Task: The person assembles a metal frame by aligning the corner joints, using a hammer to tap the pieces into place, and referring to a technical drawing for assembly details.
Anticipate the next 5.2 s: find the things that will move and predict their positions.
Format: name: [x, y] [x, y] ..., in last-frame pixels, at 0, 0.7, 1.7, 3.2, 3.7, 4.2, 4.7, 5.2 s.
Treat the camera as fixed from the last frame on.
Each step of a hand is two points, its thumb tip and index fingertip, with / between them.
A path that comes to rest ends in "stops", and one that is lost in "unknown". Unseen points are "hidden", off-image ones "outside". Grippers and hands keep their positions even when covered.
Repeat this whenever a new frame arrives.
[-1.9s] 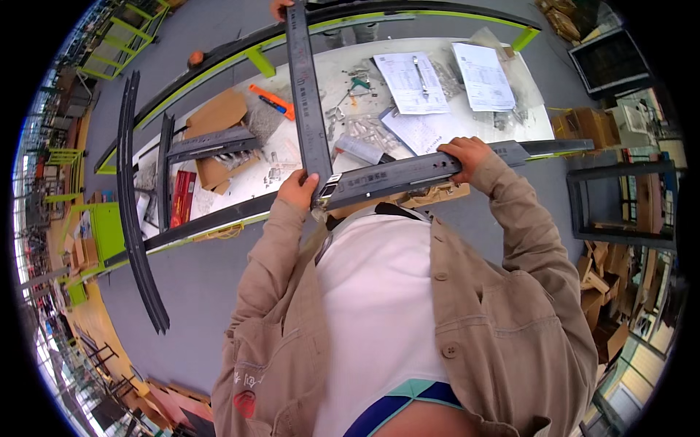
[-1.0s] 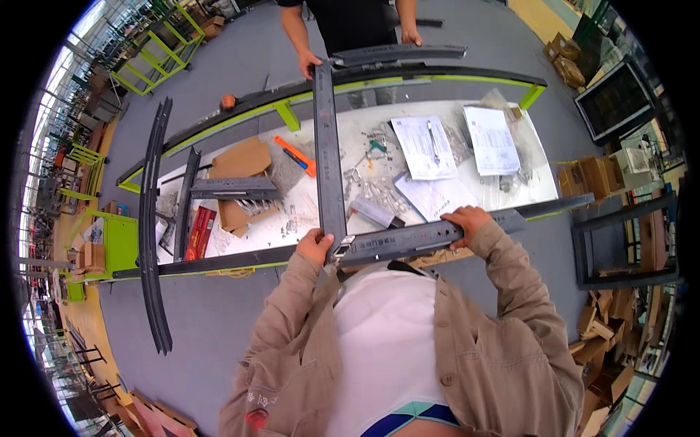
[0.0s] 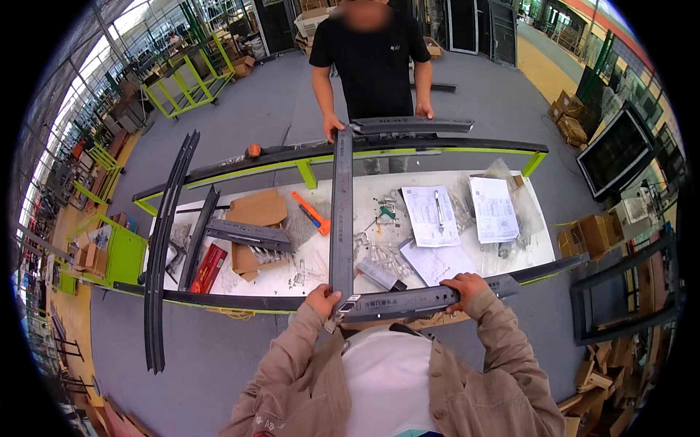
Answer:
long dark grey metal profile: [343, 210] [342, 211] [341, 209] [340, 215] [340, 217] [341, 225] stops

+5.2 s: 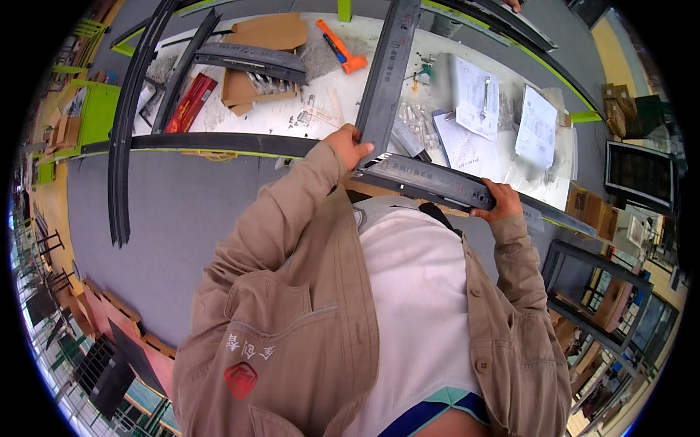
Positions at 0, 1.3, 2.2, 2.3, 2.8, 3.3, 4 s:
long dark grey metal profile: [390, 63] [391, 57] [390, 63] [391, 61] [397, 43] [388, 48] [395, 46]
short grey metal profile with holes: [454, 185] [448, 189] [440, 192] [440, 191] [447, 189] stops
left hand: [370, 148]/[356, 138] [397, 123]/[367, 79] [396, 120]/[365, 93] [396, 120]/[365, 92] [385, 134]/[364, 96] [360, 153]/[348, 136] [376, 153]/[353, 132]
right hand: [474, 217]/[485, 179] [466, 216]/[485, 182] [454, 213]/[478, 194] [454, 212]/[477, 193] [452, 210]/[473, 191] [448, 208]/[467, 186] [451, 208]/[472, 185]

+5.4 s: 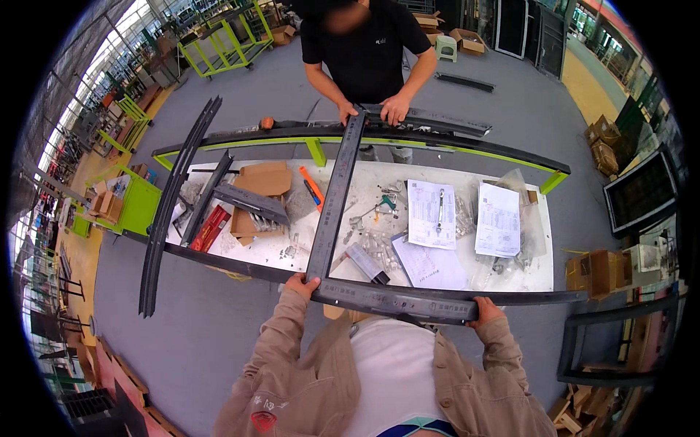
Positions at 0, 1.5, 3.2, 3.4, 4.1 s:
short grey metal profile with holes: [399, 300] [419, 295] [400, 301] [400, 302] [380, 305]
left hand: [319, 280]/[305, 276] [336, 280]/[323, 276] [333, 271]/[315, 257] [329, 271]/[313, 256] [314, 265]/[299, 248]
right hand: [469, 326]/[478, 299] [488, 311]/[490, 286] [477, 319]/[483, 295] [475, 321]/[480, 298] [453, 331]/[459, 312]

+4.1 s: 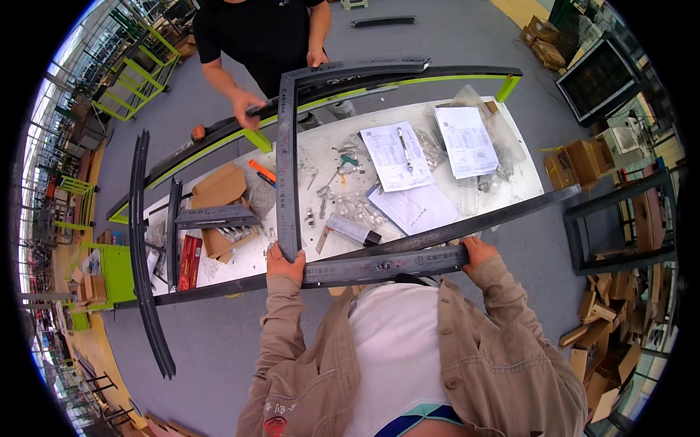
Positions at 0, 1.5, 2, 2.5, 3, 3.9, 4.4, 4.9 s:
long dark grey metal profile: [287, 164] [289, 109] [299, 92] [307, 91] [306, 95] [313, 92] stops
short grey metal profile with holes: [383, 265] [329, 227] [289, 210] [282, 210] [284, 210] [289, 204] [282, 206] [281, 200]
left hand: [301, 253]/[279, 242] [276, 204]/[247, 202] [311, 228]/[293, 224] [310, 238]/[288, 231] [313, 239]/[298, 234] [313, 236]/[299, 234] [308, 235]/[294, 233] [308, 237]/[297, 235]
right hand: [465, 265]/[465, 245] [416, 278]/[415, 252] [407, 280]/[403, 261] [425, 252]/[424, 235] [424, 259]/[422, 244] [436, 247]/[442, 222] stops

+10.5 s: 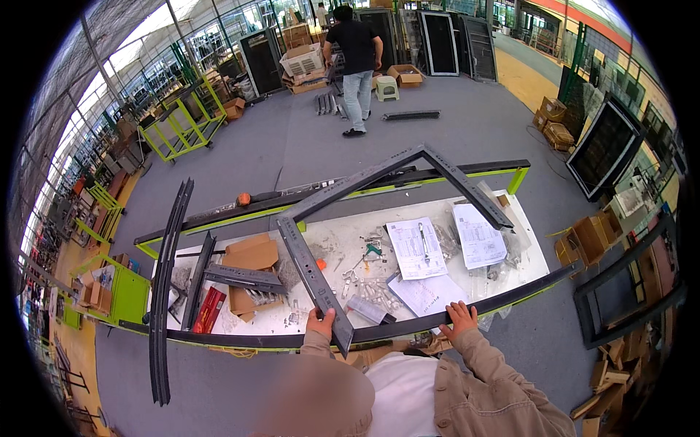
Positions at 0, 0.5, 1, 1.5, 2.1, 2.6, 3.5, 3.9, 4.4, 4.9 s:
long grey metal profile with corner connectors: hidden hidden [336, 80] [336, 80] [336, 80] [336, 80] [424, 235] [494, 242] [497, 257] [455, 314]
left hand: [332, 311]/[321, 307] [333, 311]/[321, 308] [334, 310]/[322, 308] [334, 310]/[323, 307] [334, 310]/[322, 308] [332, 313]/[322, 309] [284, 306]/[282, 295] [362, 305]/[364, 292] [386, 289]/[387, 287] [375, 354]/[378, 349]

